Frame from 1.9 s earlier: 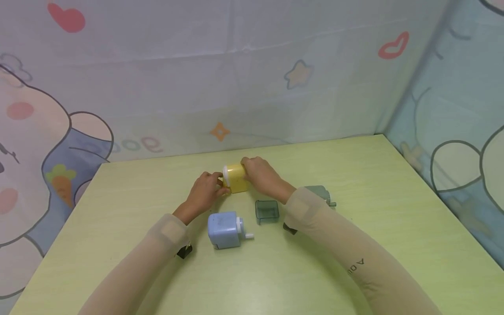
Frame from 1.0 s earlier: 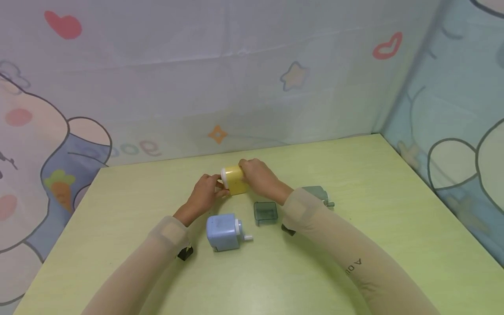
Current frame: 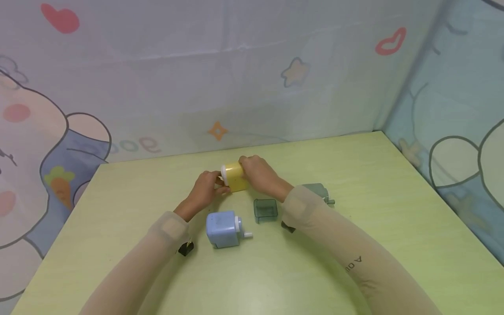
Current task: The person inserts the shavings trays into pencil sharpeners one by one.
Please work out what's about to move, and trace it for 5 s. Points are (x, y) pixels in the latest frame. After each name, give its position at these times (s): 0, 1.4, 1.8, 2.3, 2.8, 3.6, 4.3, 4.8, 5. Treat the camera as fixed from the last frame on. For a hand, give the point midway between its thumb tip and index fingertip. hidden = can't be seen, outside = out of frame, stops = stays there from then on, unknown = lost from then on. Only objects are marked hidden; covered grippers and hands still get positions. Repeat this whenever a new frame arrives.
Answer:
left hand: (238, 183) (237, 181) (237, 182) (235, 183) (232, 189) (221, 200) (213, 214) (210, 227) (210, 231)
right hand: (249, 171) (249, 171) (248, 166) (250, 167) (261, 170) (267, 179) (270, 190) (275, 200) (279, 203)

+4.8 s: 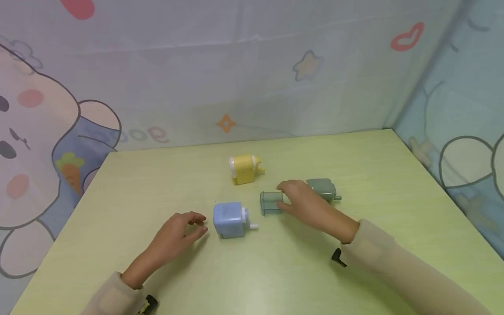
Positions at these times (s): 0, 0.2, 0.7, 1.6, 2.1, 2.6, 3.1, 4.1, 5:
left hand: (217, 218) (218, 222) (225, 235) (262, 250) (281, 243) (290, 235) (297, 228) (291, 209) (276, 199)
right hand: (283, 194) (286, 197) (294, 206) (317, 216) (331, 214) (341, 210) (342, 205) (338, 198) (335, 188)

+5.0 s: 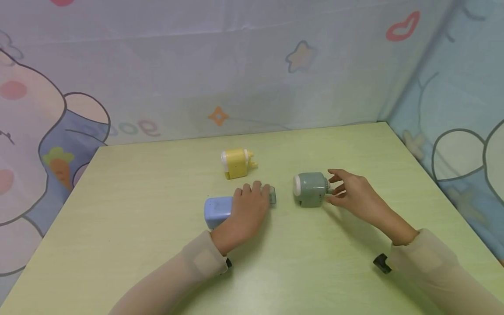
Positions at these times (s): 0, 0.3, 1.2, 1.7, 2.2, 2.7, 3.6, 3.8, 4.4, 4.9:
translucent green shavings tray: (270, 196) (271, 196) (270, 196) (269, 196) (271, 196) (273, 196) (280, 197) (282, 196) (285, 196) (289, 196)
left hand: (269, 194) (267, 193) (263, 194) (262, 195) (263, 194) (265, 195) (271, 196) (273, 196) (276, 194) (281, 194)

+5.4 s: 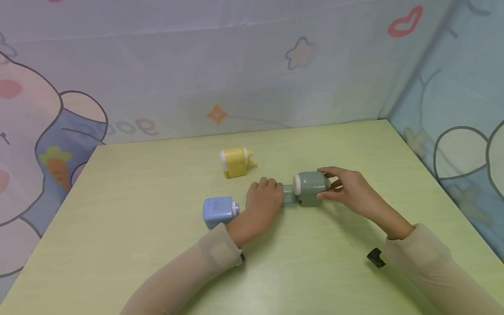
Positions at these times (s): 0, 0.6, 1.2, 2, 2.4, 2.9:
left hand: (281, 195) (284, 194) (286, 196) (290, 194) (293, 194) (295, 193)

